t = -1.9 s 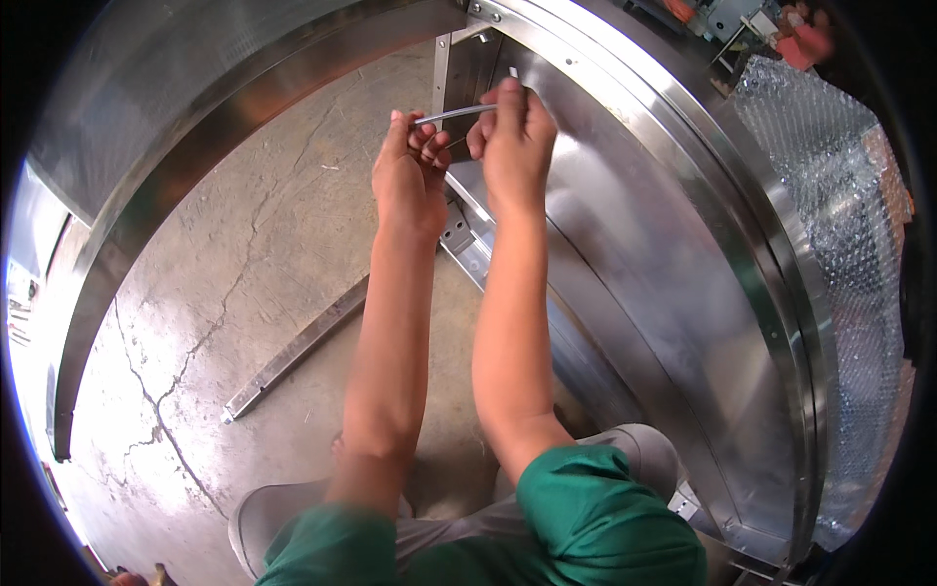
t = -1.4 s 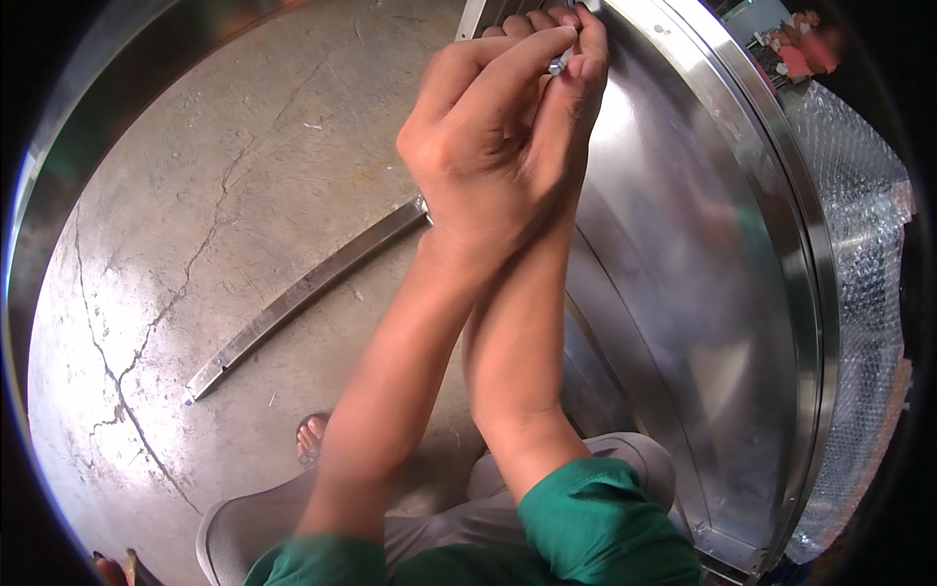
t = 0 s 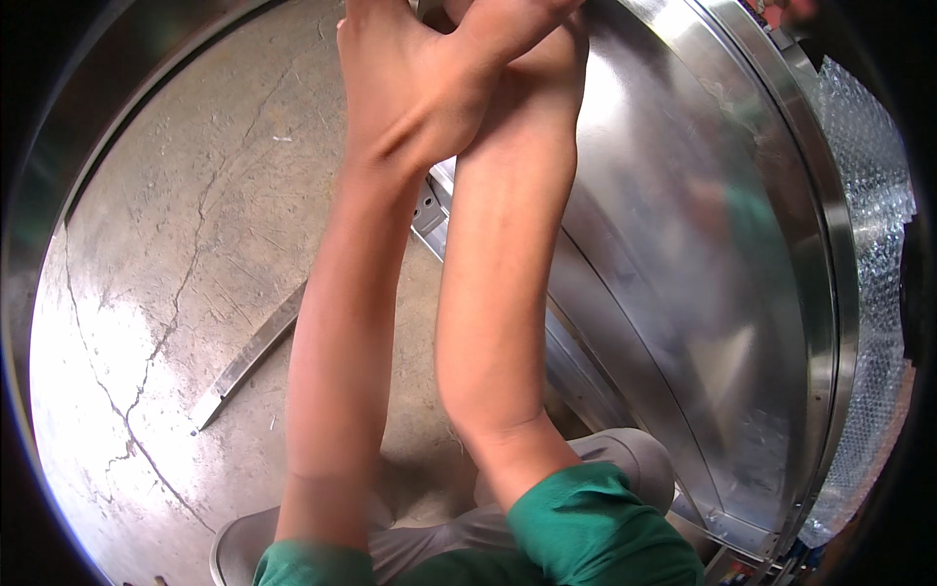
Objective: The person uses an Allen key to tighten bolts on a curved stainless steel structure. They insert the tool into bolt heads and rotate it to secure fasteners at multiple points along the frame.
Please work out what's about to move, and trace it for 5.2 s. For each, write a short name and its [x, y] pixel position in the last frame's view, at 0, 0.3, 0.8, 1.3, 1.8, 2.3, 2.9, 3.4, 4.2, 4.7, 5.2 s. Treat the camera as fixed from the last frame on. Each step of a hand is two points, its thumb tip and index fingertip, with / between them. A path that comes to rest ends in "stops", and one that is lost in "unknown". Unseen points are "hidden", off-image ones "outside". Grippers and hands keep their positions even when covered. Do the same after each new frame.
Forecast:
silver L-shaped Allen key: hidden hidden [432, 4] [438, 16] [424, 22] [449, 19] [438, 17] [420, 41] [514, 17] [593, 10] [481, 34]
left hand: outside outside outside outside [331, 7]/outside [365, 38]/[420, 40] [351, 33]/[382, 11] [343, 33]/[386, 12] outside outside [466, 40]/outside
right hand: outside outside outside outside outside/[485, 3] outside/[492, 5] outside [509, 21]/[477, 39] outside/[532, 3] outside/[546, 1] outside/[508, 1]

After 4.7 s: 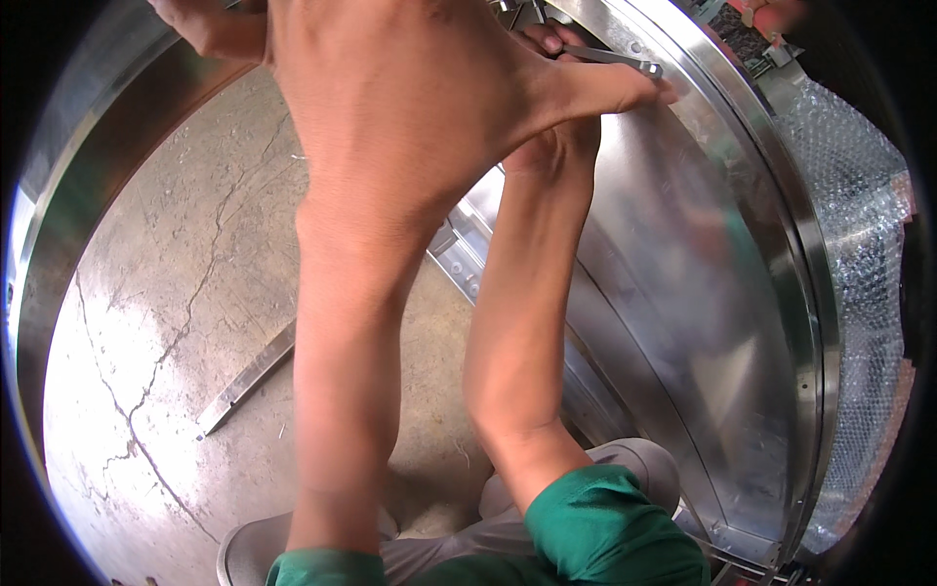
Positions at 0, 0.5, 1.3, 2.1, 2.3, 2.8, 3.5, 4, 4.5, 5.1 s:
silver L-shaped Allen key: [597, 56] [501, 72] [467, 64] [469, 64] [464, 61] [496, 84] [613, 61] [536, 76] [490, 72] [484, 77]
left hand: [516, 12]/outside [495, 84]/[366, 14] [377, 45]/[414, 13] [399, 69]/[427, 60] [393, 63]/[416, 49] [490, 99]/[434, 52] [525, 39]/outside [514, 44]/outside [475, 45]/outside [494, 96]/[304, 40]
right hand: [568, 28]/[557, 44] [549, 17]/[524, 43] [548, 22]/[506, 51] [546, 29]/[505, 52] [541, 23]/[503, 46] [550, 34]/[528, 60] [571, 33]/[568, 54] [560, 22]/[556, 37] [547, 28]/[539, 42] [571, 15]/[532, 35]

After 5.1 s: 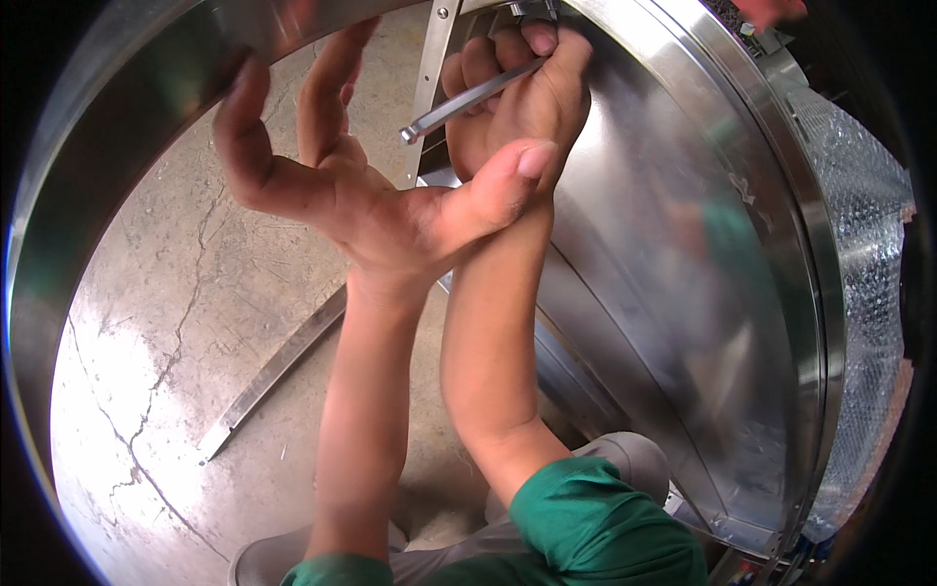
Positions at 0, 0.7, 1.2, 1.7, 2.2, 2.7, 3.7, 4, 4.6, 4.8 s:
silver L-shaped Allen key: [483, 91] [475, 75] [475, 82] [519, 118] [603, 108] [584, 73] [470, 80] [430, 101] [445, 114] [482, 85]
left hand: [511, 138]/[262, 66] [359, 99]/[376, 65] [400, 104]/[408, 86] [519, 132]/[523, 96] [633, 172]/[666, 147] [607, 98]/[610, 24] [519, 74]/[400, 24] [514, 71]/[439, 24] [481, 84]/[453, 48] [479, 81]/[446, 66]
right hand: [584, 19]/[539, 42] [557, 23]/[519, 52] [556, 45]/[522, 51] [578, 67]/[536, 84] [578, 32]/[546, 70] [575, 18]/[539, 29] [565, 25]/[526, 51] [560, 18]/[524, 52] [556, 41]/[541, 55] [582, 43]/[573, 44]

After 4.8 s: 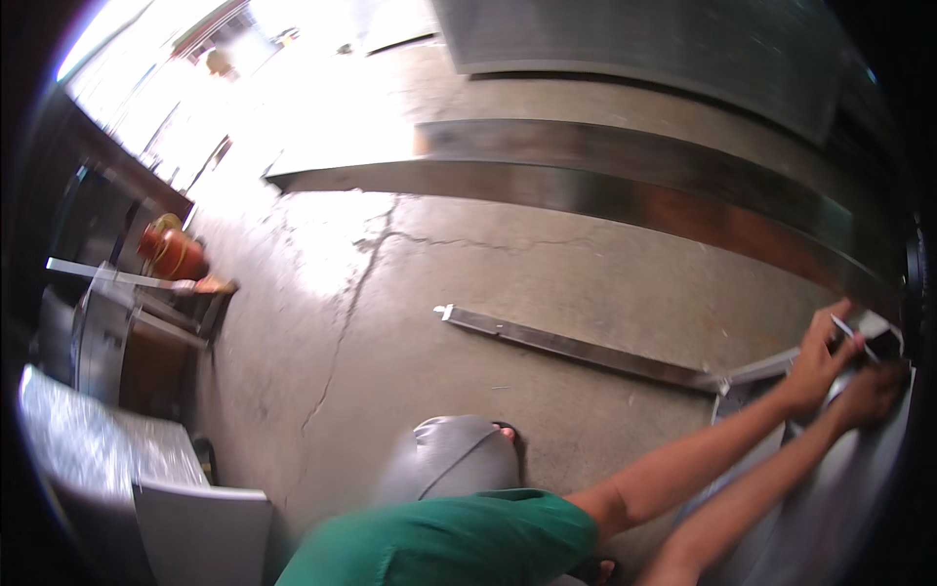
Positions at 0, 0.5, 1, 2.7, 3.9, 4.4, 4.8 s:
silver L-shaped Allen key: [852, 337] [857, 331] hidden [862, 403] [852, 330] [852, 459] [872, 417]
left hand: [857, 338]/[849, 306] [853, 331]/[850, 293] [865, 389]/[872, 367] [870, 429]/[875, 399] [844, 319]/[844, 302] [880, 411]/[871, 412] [894, 376]/[886, 378]
right hand: [902, 360]/[899, 354] [900, 356]/[886, 341] [884, 358]/[870, 348] unknown

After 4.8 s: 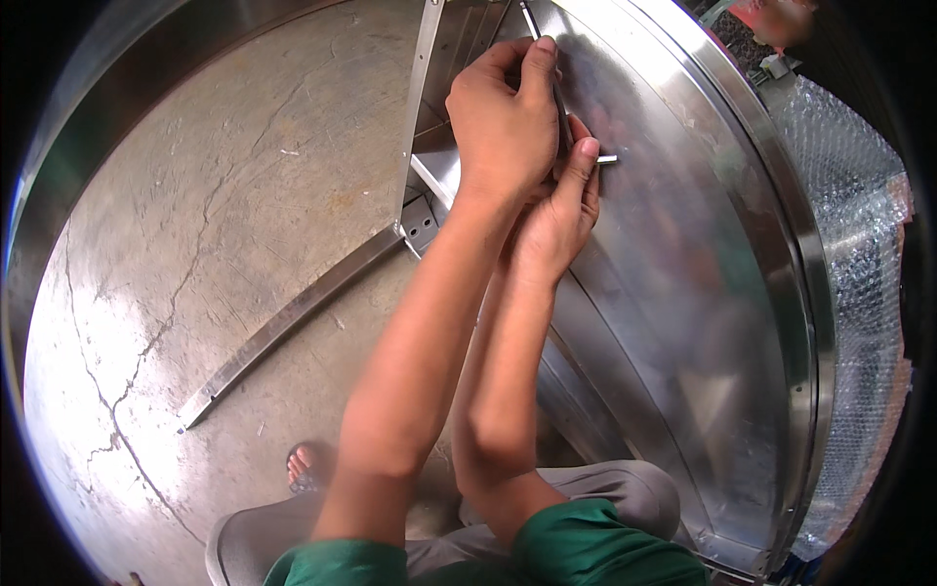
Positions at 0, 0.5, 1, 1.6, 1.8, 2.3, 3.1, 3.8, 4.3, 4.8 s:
silver L-shaped Allen key: [561, 103] [549, 100] [555, 91] [532, 99] [549, 100] [543, 105] [565, 98] [556, 101] [543, 89] [545, 103]
left hand: [546, 45]/[543, 61] [554, 40]/[543, 58] [559, 38]/[562, 57] [545, 29]/[550, 54] [537, 22]/[555, 46] [542, 32]/[553, 49] [544, 39]/[561, 50] [551, 33]/[548, 51] [542, 36]/[547, 44] [541, 33]/[553, 45]
right hand: [599, 142]/[562, 117] [626, 168]/[528, 150] [601, 145]/[584, 153] [570, 155]/[540, 143] [576, 152]/[551, 132] [603, 173]/[559, 162] [573, 155]/[540, 142] [593, 174]/[582, 155] [563, 140]/[531, 150] [579, 156]/[512, 179]

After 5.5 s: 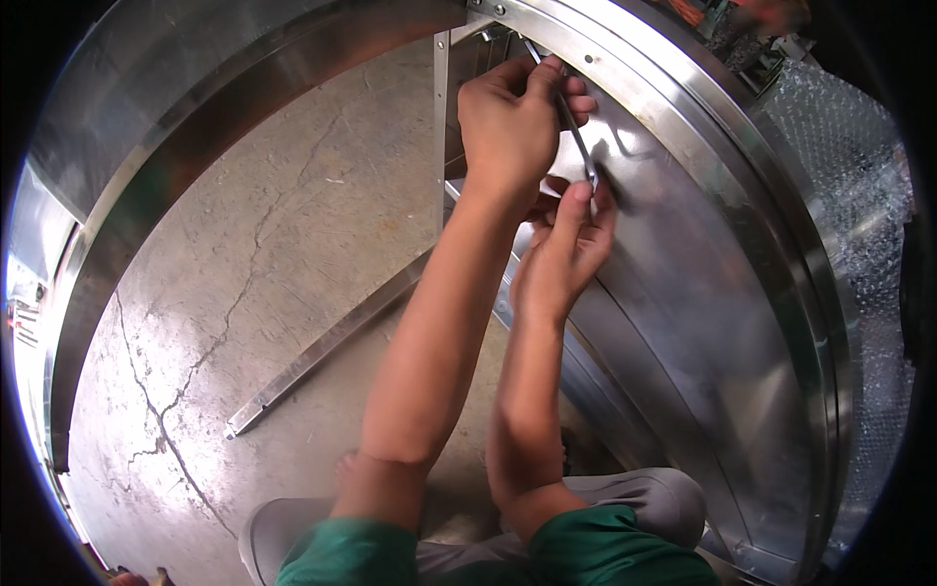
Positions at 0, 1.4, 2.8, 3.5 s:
silver L-shaped Allen key: [567, 114] [574, 119] [555, 182] [594, 228]
left hand: [552, 63]/[567, 78] [556, 64]/[571, 79] [502, 74]/[526, 94] [517, 196]/[485, 202]
right hand: [592, 183]/[571, 175] [605, 177]/[572, 180] [592, 212]/[583, 229] [639, 222]/[630, 249]

